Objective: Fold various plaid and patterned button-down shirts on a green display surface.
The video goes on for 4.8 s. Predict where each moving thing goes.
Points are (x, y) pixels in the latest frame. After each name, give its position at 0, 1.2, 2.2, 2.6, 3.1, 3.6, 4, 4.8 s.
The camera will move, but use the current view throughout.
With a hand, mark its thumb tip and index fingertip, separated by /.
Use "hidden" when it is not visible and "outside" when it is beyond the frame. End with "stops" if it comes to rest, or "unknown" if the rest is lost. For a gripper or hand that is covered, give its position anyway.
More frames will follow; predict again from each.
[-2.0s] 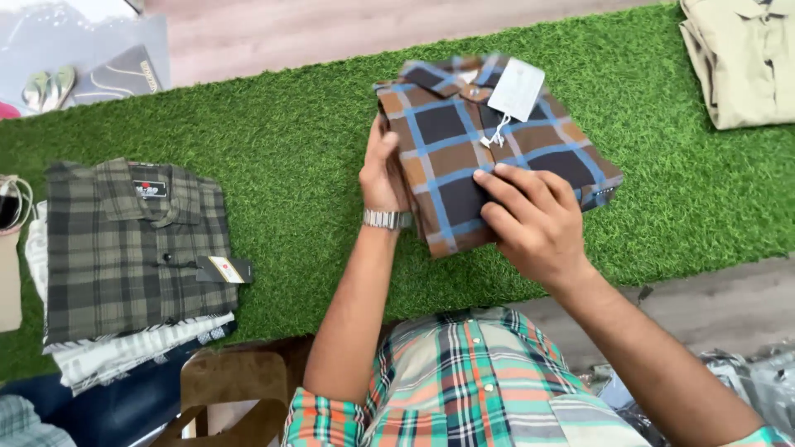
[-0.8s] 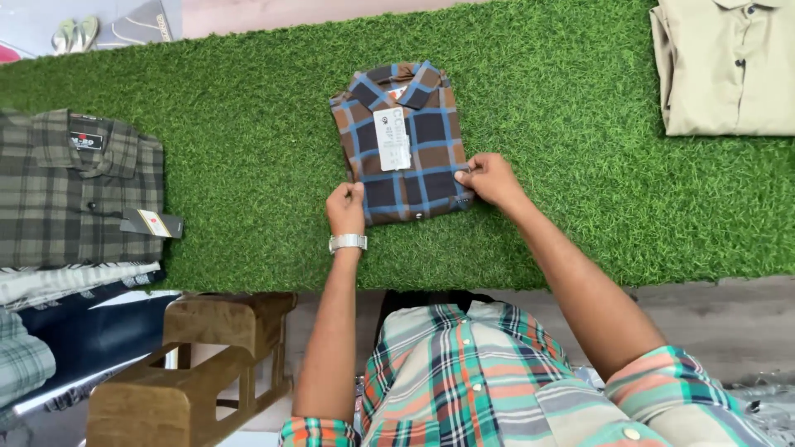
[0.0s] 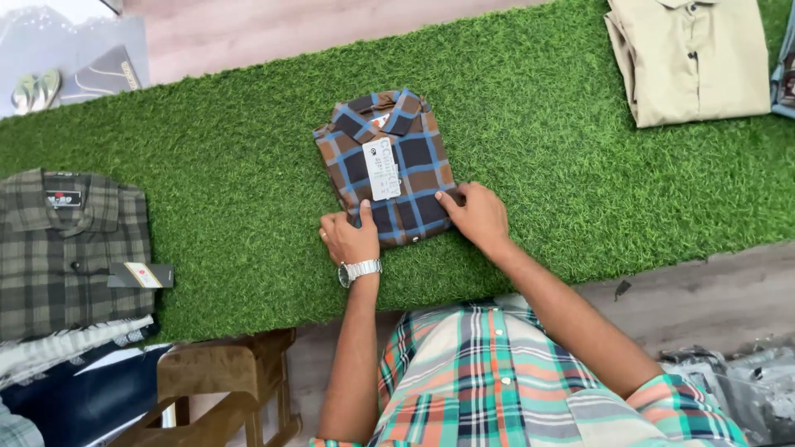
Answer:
brown and blue plaid shirt: (388, 170) outside outside outside outside hidden hidden hidden
olive and black plaid shirt: (72, 255) (72, 255) (72, 255) (72, 255) (72, 255) (72, 255) (72, 255) (285, 202)
left hand: (367, 206)/(343, 213) outside (781, 88)/(775, 101) (746, 121)/(747, 130) (676, 194)/(666, 194) (479, 228)/(489, 226) (208, 290)/(204, 284) (277, 213)/(239, 188)
right hand: (441, 195)/(462, 194) outside outside outside outside (578, 184)/(581, 184) (457, 243)/(442, 243) (317, 234)/(320, 201)

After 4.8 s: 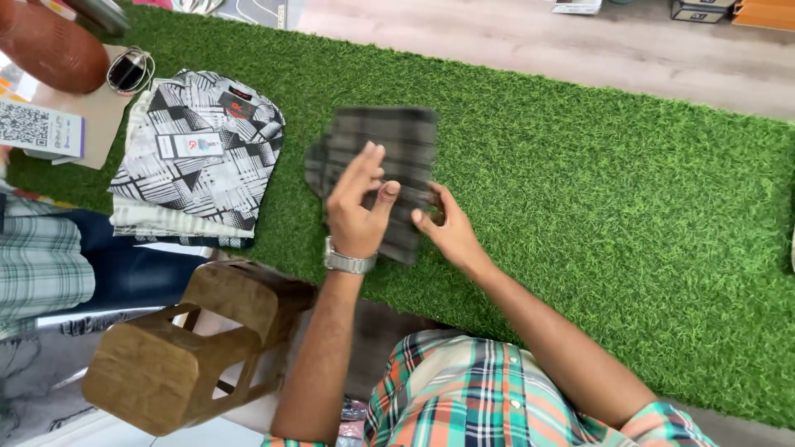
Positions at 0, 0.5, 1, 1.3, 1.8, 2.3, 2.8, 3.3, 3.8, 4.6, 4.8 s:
olive and black plaid shirt: (379, 174) (425, 201) (421, 205) (478, 216) (471, 232) (503, 242) (505, 235) (507, 236) (523, 194) (535, 172) (532, 153)
left hand: (399, 182)/(379, 146) (359, 202)/(347, 189) (368, 207)/(388, 198) (322, 207)/(338, 195) (341, 210)/(348, 203) (325, 181)/(321, 180) (466, 191)/(453, 169) (463, 169)/(450, 165) (478, 100)/(433, 29) (433, 212)/(431, 158) (433, 166)/(444, 137)
right hand: (411, 216)/(422, 188) (471, 224)/(503, 202) (446, 205)/(446, 208) (634, 243)/(620, 239) (499, 235)/(540, 208) (760, 291)/(778, 279) (675, 274)/(693, 280) (686, 268)/(697, 274) (675, 108)/(661, 120) (670, 230)/(710, 224) (696, 194)/(725, 193)

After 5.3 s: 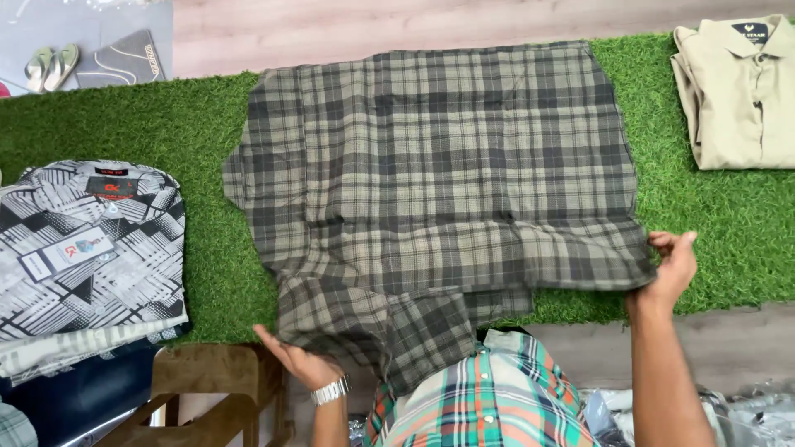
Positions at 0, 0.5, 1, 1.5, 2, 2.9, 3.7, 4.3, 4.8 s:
olive and black plaid shirt: (441, 180) (440, 183) (437, 184) (467, 197) (454, 194) (454, 194) (457, 199) (454, 196) (449, 186)
left hand: (274, 342)/(263, 332) (316, 338)/(318, 348) (308, 331)/(299, 345) (301, 319)/(301, 323) (333, 272)/(331, 275) (335, 271)/(332, 274) (323, 339)/(324, 338) (285, 253)/(286, 255) (321, 279)/(318, 272)
right hand: (694, 233)/(660, 244) (616, 245)/(618, 245) (613, 254)/(615, 254) (638, 276)/(657, 279) (446, 192)/(449, 180) (579, 361)/(592, 358) (624, 297)/(626, 304) (661, 206)/(655, 214) (437, 303)/(434, 291)

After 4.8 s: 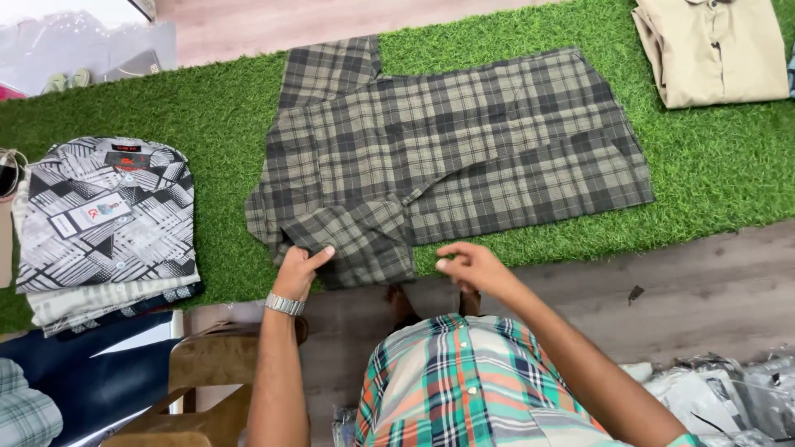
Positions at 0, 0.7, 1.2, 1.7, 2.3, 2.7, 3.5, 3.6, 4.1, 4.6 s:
olive and black plaid shirt: (447, 159) (438, 161) (450, 163) (455, 159) (452, 163) (453, 165) (454, 188) (456, 194) (463, 195) (460, 201)
left hand: (330, 250)/(327, 245) (312, 190)/(330, 190) (325, 209)/(339, 202) (323, 238)/(271, 262) (389, 199)/(369, 167) (336, 131)/(298, 101) (333, 187)/(328, 194) (340, 176)/(329, 185) (337, 200)/(338, 197) (358, 215)/(338, 205)
right hand: (441, 267)/(438, 258) (485, 232)/(482, 232) (534, 143)/(548, 142) (536, 153)/(551, 141) (535, 151)/(569, 121) (534, 92)/(552, 62) (592, 174)/(583, 165) (582, 192)/(572, 178) (418, 190)/(418, 161) (448, 180)/(459, 145)

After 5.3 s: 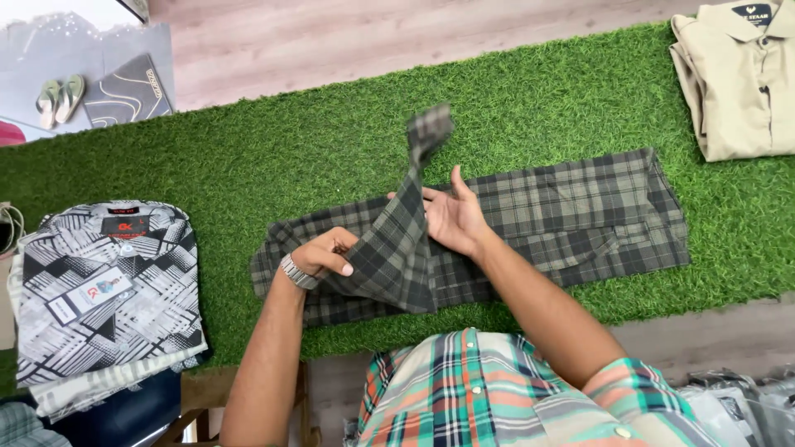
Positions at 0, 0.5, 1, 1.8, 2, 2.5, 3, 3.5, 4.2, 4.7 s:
olive and black plaid shirt: (466, 238) (463, 242) (464, 242) (473, 240) (473, 240) (466, 242) (413, 259) (403, 259) (484, 241) (439, 238)
left hand: (341, 269)/(363, 264) (372, 250)/(361, 248) (377, 256)/(375, 247) (407, 259)/(380, 221) (406, 262)/(379, 223) (406, 260)/(378, 222) (451, 225)/(467, 216) (455, 231)/(422, 204) (475, 233)/(473, 226) (405, 252)/(375, 229)
right hand: (455, 164)/(401, 185) (605, 183)/(589, 179) (525, 179)/(527, 178) (422, 249)/(429, 212) (427, 251)/(432, 205) (614, 185)/(678, 182) (497, 237)/(506, 208) (501, 226)/(514, 192) (605, 207)/(623, 213) (464, 239)/(472, 208)

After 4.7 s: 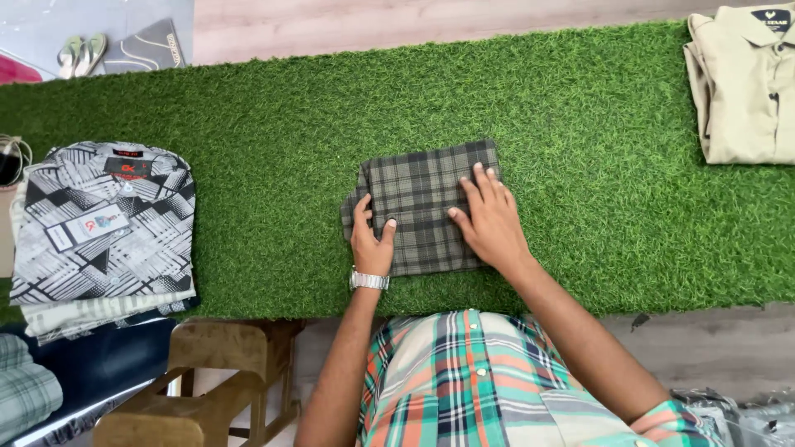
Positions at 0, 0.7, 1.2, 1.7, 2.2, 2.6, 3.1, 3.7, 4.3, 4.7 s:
olive and black plaid shirt: (425, 209) (432, 224) (451, 214) (622, 248) outside outside outside outside outside hidden
left hand: (392, 222)/(366, 197) (392, 229)/(376, 207) (413, 230)/(434, 213) (520, 270)/(536, 242) outside/(791, 151) outside outside outside (673, 263)/(666, 261) (572, 282)/(570, 275)
right hand: (450, 214)/(462, 185) (469, 226)/(467, 205) (502, 324)/(513, 292) (653, 266)/(656, 242) outside outside outside outside (790, 256)/outside (608, 269)/(603, 273)

